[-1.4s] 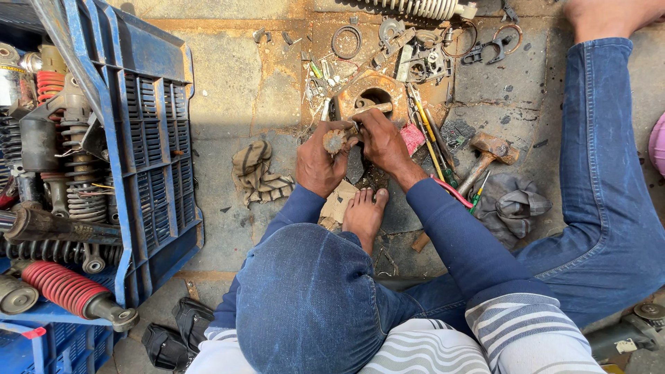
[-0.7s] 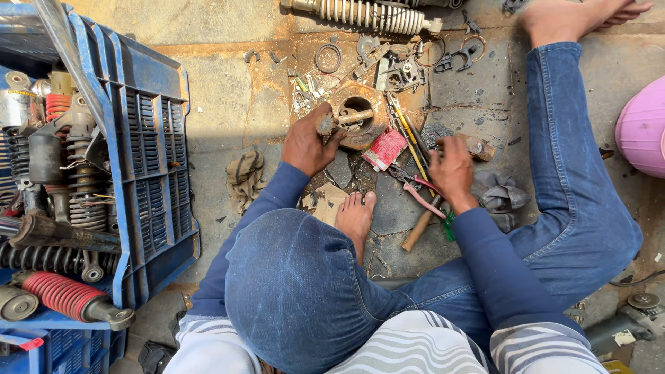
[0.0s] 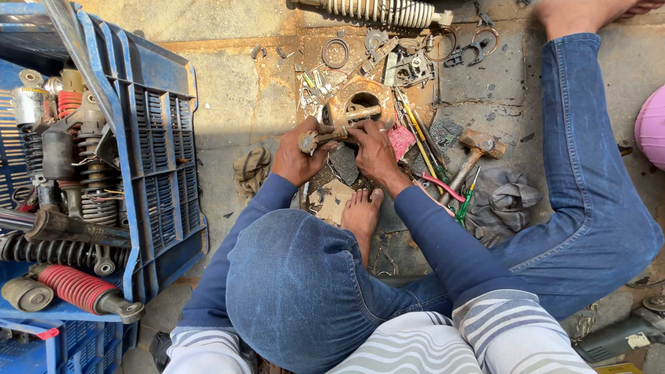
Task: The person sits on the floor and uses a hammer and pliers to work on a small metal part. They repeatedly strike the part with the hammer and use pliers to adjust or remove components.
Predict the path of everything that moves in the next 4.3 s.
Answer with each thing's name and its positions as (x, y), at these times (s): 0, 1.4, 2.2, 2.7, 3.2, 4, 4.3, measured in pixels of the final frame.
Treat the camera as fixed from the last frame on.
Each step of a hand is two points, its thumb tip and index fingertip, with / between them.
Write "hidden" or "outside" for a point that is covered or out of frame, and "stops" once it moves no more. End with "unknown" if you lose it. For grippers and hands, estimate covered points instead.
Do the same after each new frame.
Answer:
rusty wooden-handled hammer: (465, 166) (491, 163) (547, 178) (492, 157) (446, 160) (412, 154) (507, 159)
steel chisel with mushroomed head: (322, 138) (357, 145) (357, 138) (359, 140) (365, 144) (370, 138) (371, 136)
left hand: (337, 145)/(324, 133) (352, 141)/(357, 114) (359, 133)/(363, 111) (356, 131)/(363, 112) (352, 129)/(365, 109) (354, 130)/(361, 114) (349, 132)/(354, 113)
right hand: (361, 140)/(348, 128) (478, 158)/(496, 159) (509, 205)/(546, 158) (485, 197)/(503, 148) (453, 189)/(456, 149) (432, 179)/(435, 147) (490, 202)/(510, 156)

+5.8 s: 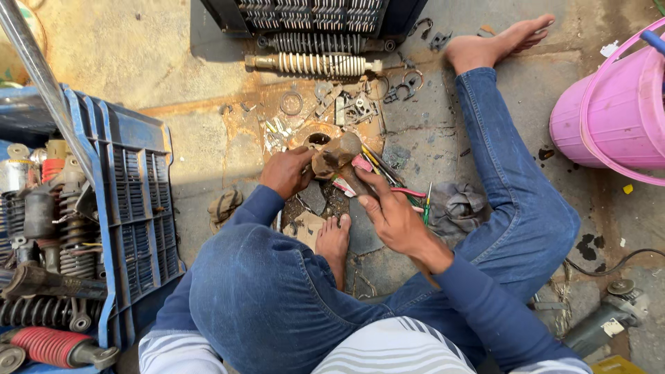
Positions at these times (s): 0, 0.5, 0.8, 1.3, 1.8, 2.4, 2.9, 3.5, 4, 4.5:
rusty wooden-handled hammer: (353, 179) (426, 160) (435, 176) stops
steel chisel with mushroomed head: hidden (283, 151) (258, 180) (270, 188) (277, 205) stops
small curved metal part: hidden hidden hidden hidden (298, 166) (336, 159) (370, 165) (367, 155) (364, 155) (307, 135)
left hand: (314, 169)/(319, 154) (292, 161)/(285, 159) (264, 182)/(252, 186) (267, 186)/(263, 179) (298, 170)/(295, 168) (331, 160)/(321, 154) (359, 173)/(361, 159) (353, 167)/(365, 142) (356, 168)/(371, 143) (312, 156)/(309, 130)
right hand: (362, 196)/(362, 169) (418, 165)/(426, 147) (422, 173)/(430, 168) (424, 190)/(438, 192) (421, 179)/(431, 172) (361, 186)/(364, 170) (385, 174)/(377, 167) (381, 163)/(376, 157) (382, 160)/(379, 157) (388, 164)/(390, 157)

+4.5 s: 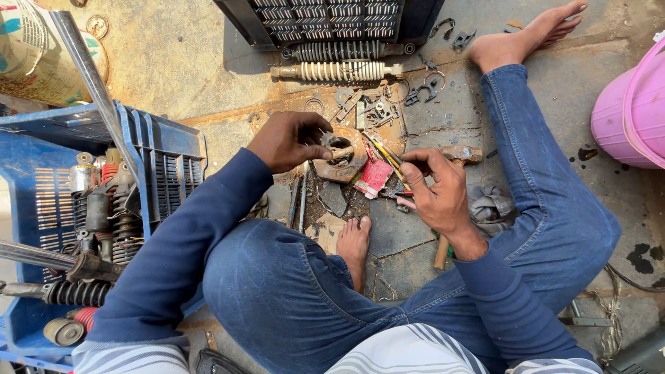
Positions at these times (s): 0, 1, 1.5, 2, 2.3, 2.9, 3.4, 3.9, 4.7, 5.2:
steel chisel with mushroomed head: (294, 199) hidden hidden (290, 216) (278, 202) (295, 154) (305, 159) (304, 164) (302, 160) (309, 153)
small curved metal part: (326, 139) (320, 171) hidden hidden hidden hidden hidden hidden hidden hidden
left hand: (330, 159)/(328, 134) (325, 179)/(319, 166) (303, 189)/(297, 183) (301, 202)/(286, 196) (279, 198)/(270, 188) (295, 158)/(293, 154) (306, 167)/(306, 159) (304, 171)/(306, 163) (312, 164)/(304, 160) (322, 158)/(312, 149)
right hand: (404, 166)/(406, 159) (407, 195)/(411, 191) (427, 184)/(432, 182) (428, 184)/(434, 182) (426, 184)/(432, 181) (427, 183)/(433, 181) (426, 183)/(432, 182) (426, 183)/(432, 181) (450, 184)/(476, 178) (447, 179)/(459, 176)

